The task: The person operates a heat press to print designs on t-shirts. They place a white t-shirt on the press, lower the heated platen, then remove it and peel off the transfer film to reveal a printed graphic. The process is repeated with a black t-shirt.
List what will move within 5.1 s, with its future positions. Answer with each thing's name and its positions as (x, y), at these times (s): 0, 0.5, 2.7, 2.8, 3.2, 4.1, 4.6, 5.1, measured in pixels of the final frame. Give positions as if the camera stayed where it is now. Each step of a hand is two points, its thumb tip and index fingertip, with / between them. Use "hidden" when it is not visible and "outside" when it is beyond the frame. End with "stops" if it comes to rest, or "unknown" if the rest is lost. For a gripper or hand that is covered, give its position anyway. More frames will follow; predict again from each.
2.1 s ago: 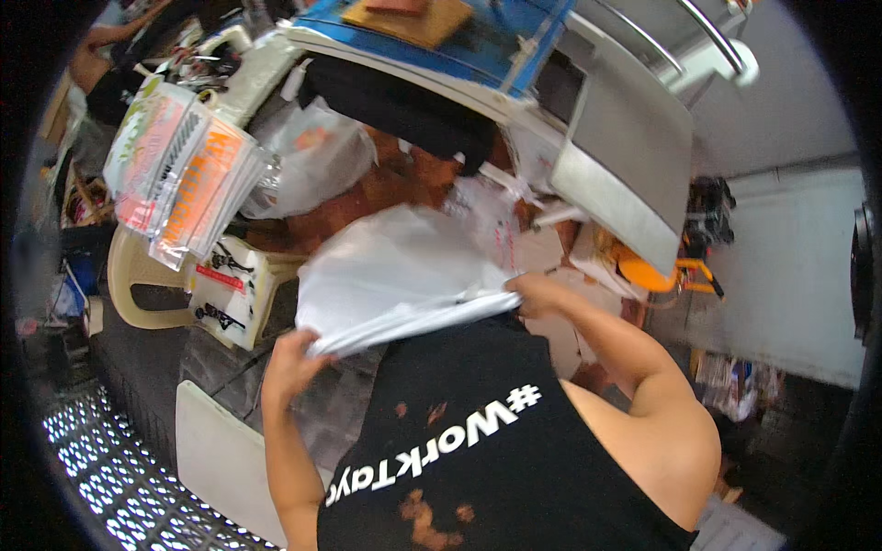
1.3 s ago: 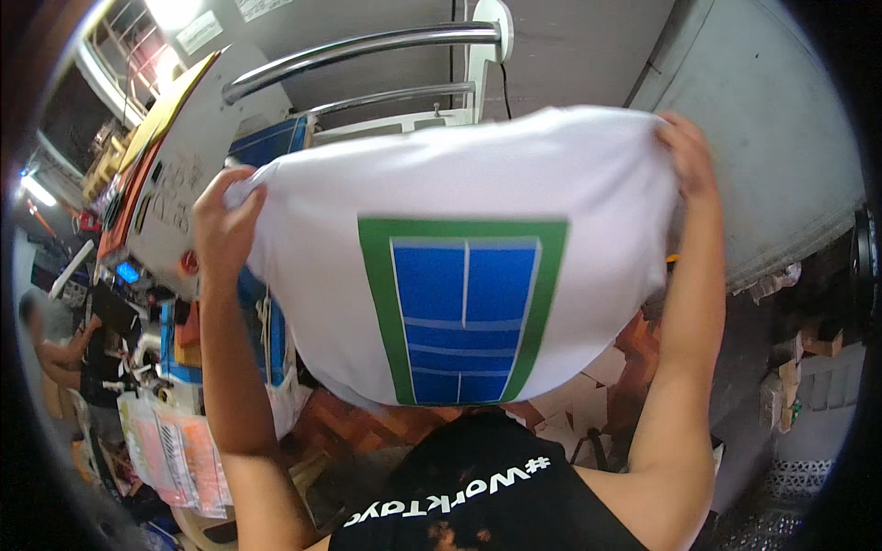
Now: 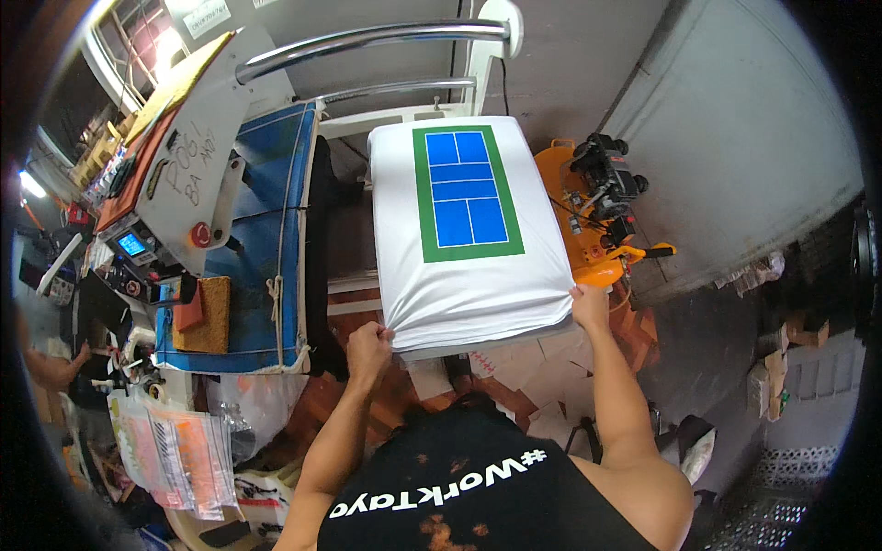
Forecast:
white t-shirt with blue and green court print: (469, 227) (533, 331) stops
heat press head with blue platen: (227, 220) (227, 220) hidden hidden hidden (423, 163) (477, 204) (472, 195)
used clear transfer film: (489, 366) (489, 366) (438, 333) (427, 333) (378, 297) (412, 247) hidden hidden
left hand: (389, 329)/(384, 331) (290, 313)/(272, 299) unknown
right hand: (570, 289)/(576, 293) (538, 369)/(549, 337) (400, 321)/(399, 316) (388, 327)/(385, 320) (385, 287)/(381, 278) (418, 288)/(430, 281) (405, 405)/(408, 397) (470, 382)/(470, 374)

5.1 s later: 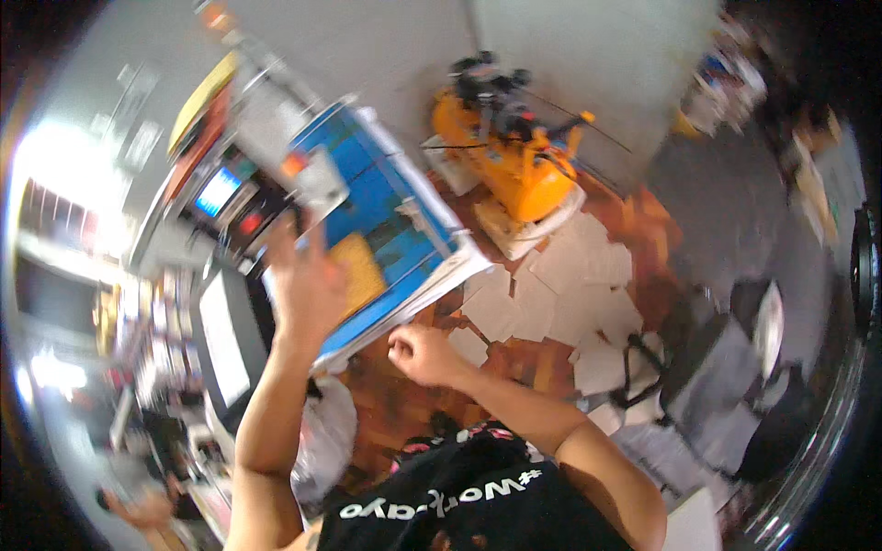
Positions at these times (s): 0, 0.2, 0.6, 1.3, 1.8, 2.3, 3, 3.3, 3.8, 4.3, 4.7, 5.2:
black t-shirt with court transfer: (232, 337) (232, 337) (232, 337) (157, 415) hidden outside outside outside outside outside outside hidden
plain white t-shirt: hidden hidden hidden hidden hidden hidden hidden hidden hidden (219, 522) (208, 505) (252, 501)
transfer sheet with green matcha design: hidden hidden (210, 516) (210, 516) (210, 516) (210, 516) (210, 516) (210, 516) (210, 516) (187, 525) (217, 507) (217, 507)
left hand: (339, 272)/(316, 226) (319, 366)/(318, 353) (228, 418)/(237, 408) (210, 506)/(204, 486) unknown
right hand: (394, 354)/(397, 346) (360, 362)/(359, 352) (302, 367)/(309, 351) (122, 327)/(112, 324) outside outside (260, 496)/(265, 493) (242, 480)/(245, 476) (189, 467)/(193, 467) (217, 513)/(213, 499) (199, 501)/(194, 495) (258, 487)/(252, 480)

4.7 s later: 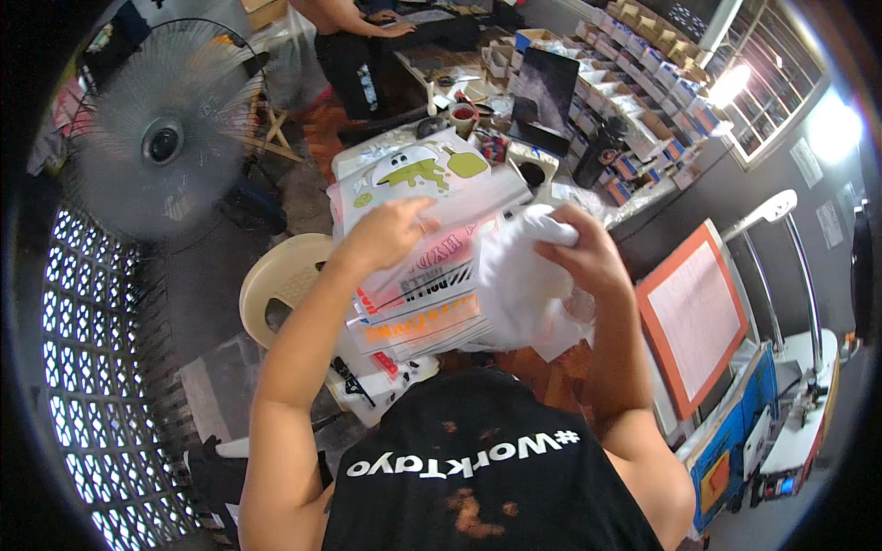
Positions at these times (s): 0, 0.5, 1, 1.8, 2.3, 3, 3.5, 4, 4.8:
plain white t-shirt: (526, 275) (553, 398) (610, 397) (622, 386) (665, 366) (671, 355) (673, 353) (671, 362) (669, 337)
left hand: (435, 220)/(424, 191) (573, 381)/(595, 363) (626, 401)/(631, 399) (637, 325)/(638, 313) (664, 278)/(661, 264) (659, 253)/(660, 245) (660, 253)/(668, 248) (675, 267)/(669, 257) (673, 237)/(666, 226)
right hand: (531, 250)/(535, 231) (586, 411)/(592, 398) (621, 426)/(628, 412) (658, 442)/(663, 437) (703, 439)/(708, 438) (727, 413)/(728, 409) (734, 418)/(724, 420) (728, 425)/(722, 424) (724, 369)/(727, 375)

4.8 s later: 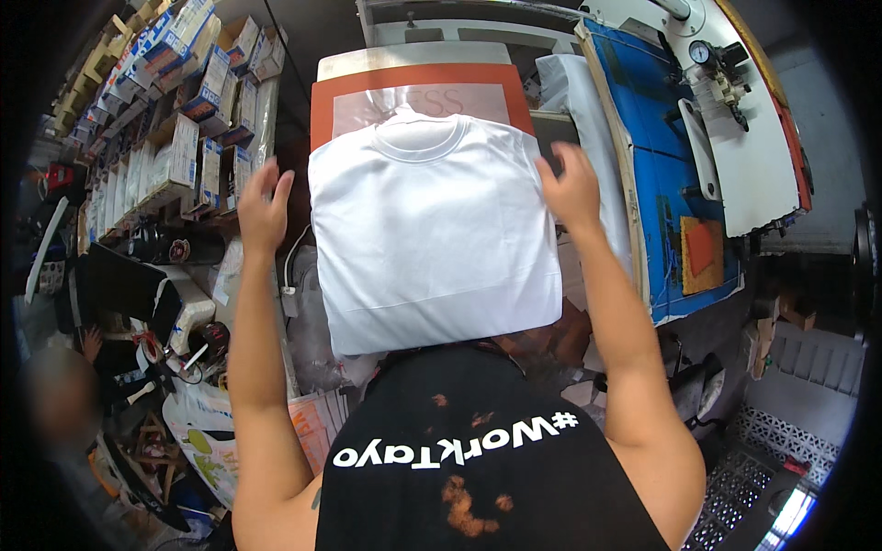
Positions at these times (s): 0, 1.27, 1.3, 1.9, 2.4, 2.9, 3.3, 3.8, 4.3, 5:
plain white t-shirt: (434, 234) (439, 258) (439, 256) (443, 243) (443, 243) (433, 259) (435, 254) (432, 260) stops
small red silicone pad: (700, 247) (700, 247) (700, 247) (698, 249) (417, 278) (366, 165) (430, 147) hidden hidden hidden
left hand: (293, 181)/(281, 175) (290, 295)/(298, 299) (293, 295)/(299, 298) (284, 272)/(281, 265) (408, 262)/(413, 239) (351, 162)/(352, 148) (427, 137)/(438, 130) (403, 180)/(403, 168) (403, 174)/(405, 156) (403, 181)/(407, 170)
right hand: (542, 164)/(558, 154) (562, 270)/(564, 272) (560, 269)/(564, 271) (702, 252)/(712, 253) (435, 267)/(437, 254) (453, 183)/(446, 171) (455, 176)/(446, 168) (452, 170)/(449, 163) (446, 166)/(446, 161) (437, 180)/(441, 172)

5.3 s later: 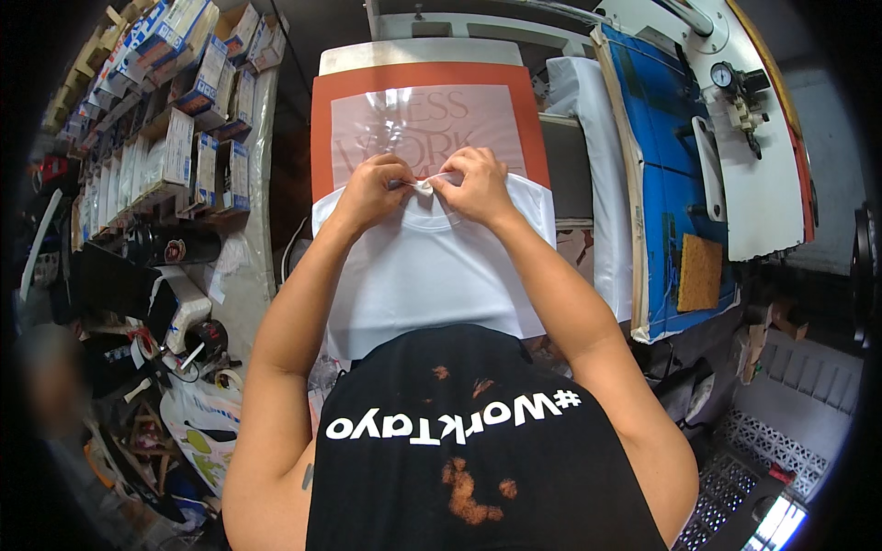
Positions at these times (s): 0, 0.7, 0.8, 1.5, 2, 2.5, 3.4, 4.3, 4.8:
plain white t-shirt: (431, 269) (431, 266) (431, 266) (432, 265) (433, 263) (426, 259) (453, 257) (452, 257) (440, 265)
left hand: (407, 189)/(410, 179) (414, 174)/(412, 167) (412, 175)/(411, 166) (411, 192)/(410, 171) (417, 224)/(405, 172) (326, 221)/(319, 188) (73, 210)/(74, 207) (82, 192)/(87, 194) (50, 187)/(49, 184)
right hand: (436, 186)/(444, 177) (442, 185)/(445, 175) (448, 178)/(448, 173) (451, 189)/(445, 173) (446, 191)/(445, 169) (415, 212)/(426, 178) (443, 201)/(454, 178) (447, 213)/(459, 184) (436, 214)/(448, 185)

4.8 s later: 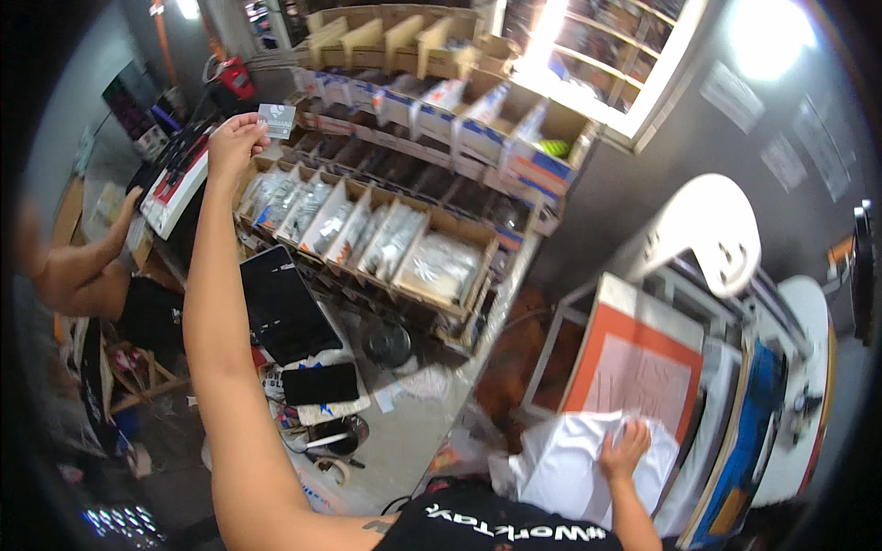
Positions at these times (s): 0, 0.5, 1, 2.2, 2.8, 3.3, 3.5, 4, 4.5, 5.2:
heat press head with blue platen: (769, 434) (769, 434) (769, 434) (769, 434) (769, 434) (769, 434) (769, 434) (769, 434) (744, 443) (688, 458)
plain white t-shirt: (579, 466) (597, 473) stops
small neck label transfer with heart logo: (276, 121) (586, 482) (625, 441) (624, 432) (632, 436) (632, 436) (632, 436) (632, 436) (632, 436) hidden
left hand: (263, 123)/(262, 117) (569, 486)/(579, 483) (593, 471)/(603, 463) (599, 451)/(616, 444) (613, 437)/(618, 432) (605, 443)/(610, 438) (605, 443)/(610, 438) (604, 439)/(609, 435) (607, 436)/(609, 433) (467, 413)/(466, 404)
right hand: (610, 438)/(630, 423) (591, 481)/(582, 486) (639, 440)/(635, 436) (624, 458)/(631, 439) (672, 460)/(675, 455) (757, 513)/(766, 510) (754, 502)/(765, 501) (749, 491)/(760, 493) (734, 499)/(746, 498) (678, 518)/(739, 507)

